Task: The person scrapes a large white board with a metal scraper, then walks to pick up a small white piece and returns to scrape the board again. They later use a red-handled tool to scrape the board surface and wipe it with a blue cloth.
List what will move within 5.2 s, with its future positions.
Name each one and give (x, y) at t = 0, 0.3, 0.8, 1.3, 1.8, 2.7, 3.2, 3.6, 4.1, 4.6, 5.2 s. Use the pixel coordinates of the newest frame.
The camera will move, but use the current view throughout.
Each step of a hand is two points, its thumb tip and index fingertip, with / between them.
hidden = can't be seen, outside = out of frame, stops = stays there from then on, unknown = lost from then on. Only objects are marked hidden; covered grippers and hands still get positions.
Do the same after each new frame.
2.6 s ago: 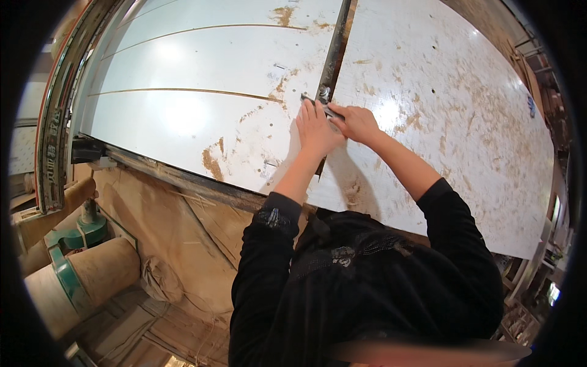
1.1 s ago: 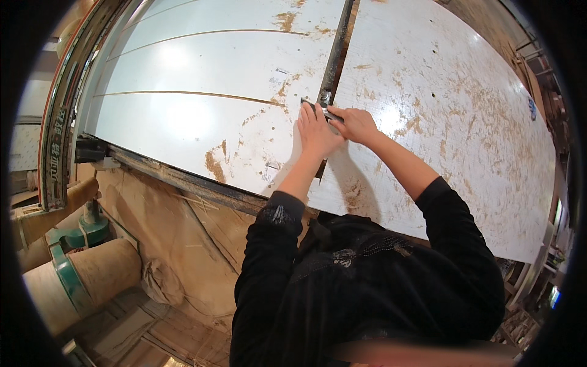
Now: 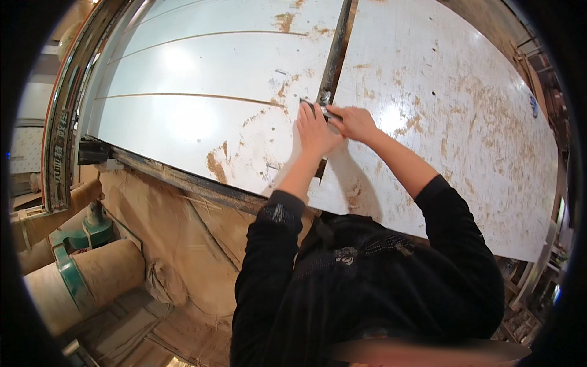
metal utility knife scraper: (325, 112) (323, 111) (325, 113) (327, 115) (343, 106) (327, 105) (327, 110) (324, 103) (324, 111) (331, 87) (378, 158)
left hand: (340, 133)/(313, 103) (339, 133)/(313, 104) (340, 135)/(314, 104) (338, 135)/(316, 106) (346, 176)/(334, 145) (301, 217)/(296, 209) (293, 227)/(290, 221) (294, 226)/(291, 220) (293, 224)/(289, 219) (296, 226)/(292, 221) (303, 222)/(302, 218)
right hand: (331, 122)/(331, 110) (330, 124)/(330, 112) (331, 123)/(330, 110) (333, 126)/(332, 114) (344, 118)/(345, 106) (335, 119)/(334, 105) (333, 122)/(333, 109) (330, 115)/(330, 102) (331, 120)/(330, 107) (336, 102)/(337, 89) (380, 175)/(387, 158)

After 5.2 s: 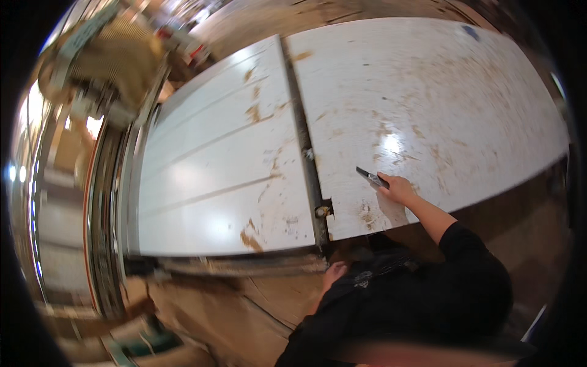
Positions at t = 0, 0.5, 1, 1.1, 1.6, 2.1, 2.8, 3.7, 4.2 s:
metal utility knife scraper: (373, 178) (449, 213) (508, 212) (512, 204) (530, 164) (541, 130) (547, 122) stops
left hand: (344, 265)/(342, 263) (447, 227)/(446, 226) (509, 215)/(509, 217) (513, 205)/(512, 208) (532, 164)/(529, 165) (544, 125)/(538, 123) (568, 161)/(568, 159) (550, 141)/(547, 143) (541, 110)/(538, 111)
right hand: (381, 190)/(380, 174) (443, 229)/(453, 214) (504, 249)/(507, 242) (505, 246)/(507, 240) (501, 274)/(497, 276) (537, 255)/(535, 257) (558, 214)/(557, 217) (560, 144)/(560, 146) (546, 103)/(547, 106)

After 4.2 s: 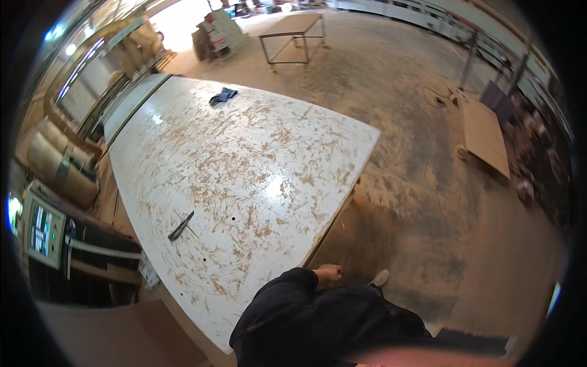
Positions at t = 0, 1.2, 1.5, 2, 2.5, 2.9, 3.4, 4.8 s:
left hand: (341, 277)/(340, 272) (376, 137)/(370, 139) (346, 124)/(342, 128) (314, 109)/(313, 115) (267, 78)/(265, 84) (260, 75)/(261, 81) (225, 74)/(224, 78) (190, 61)/(188, 64)
right hand: (399, 291)/(397, 298) (431, 145)/(432, 147) (407, 108)/(409, 111) (316, 64)/(317, 66) (321, 65)/(323, 67) (274, 51)/(275, 52) (256, 53)/(258, 54) (222, 46)/(223, 47)

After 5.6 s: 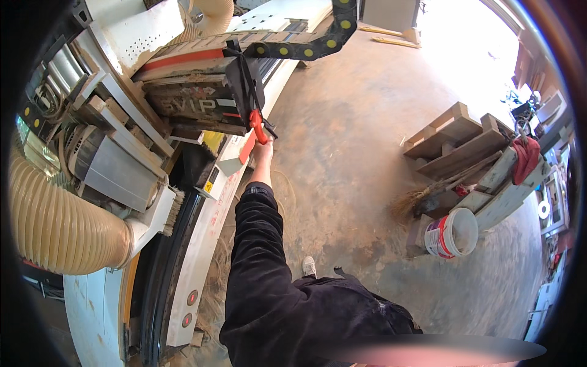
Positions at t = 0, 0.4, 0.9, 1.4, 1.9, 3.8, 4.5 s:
red-handled air blow gun: (259, 128) (231, 163) (236, 273) (255, 360) outside (121, 357) (107, 363)
left hand: (272, 137)/(263, 138) (256, 154)/(256, 154) (242, 240)/(248, 236) (262, 324)/(265, 312) outside/(218, 360) outside outside
right hand: (381, 289)/(380, 292) (382, 265)/(383, 265) (354, 222)/(352, 217) (280, 323)/(254, 324) (192, 356)/(186, 344) (137, 339)/(146, 338) (120, 349)/(130, 346)

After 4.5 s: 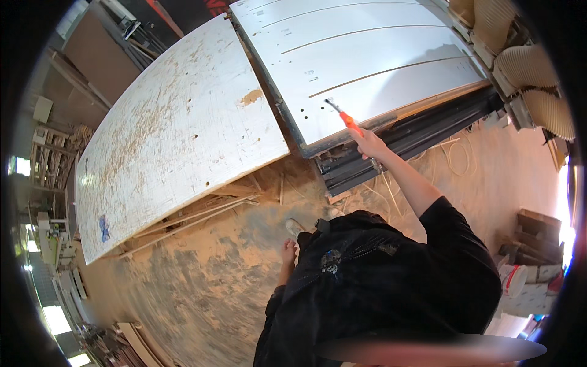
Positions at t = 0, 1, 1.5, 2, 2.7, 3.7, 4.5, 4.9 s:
red-handled air blow gun: (351, 125) (373, 103) (307, 146) (265, 123) (283, 51) (266, 45) (189, 104) (142, 156)
left hand: (291, 238)/(290, 237) (250, 238)/(250, 237) (250, 234)/(250, 233) (250, 243)/(250, 243) (205, 221)/(193, 227) (219, 190)/(205, 190) (225, 268)/(216, 272) (214, 294)/(212, 298)
right hand: (349, 129)/(355, 140) (370, 105)/(385, 117) (310, 156)/(323, 153) (270, 132)/(285, 127) (283, 56)/(295, 68) (267, 42)/(265, 53) (191, 96)/(197, 102) (143, 155)/(151, 148)

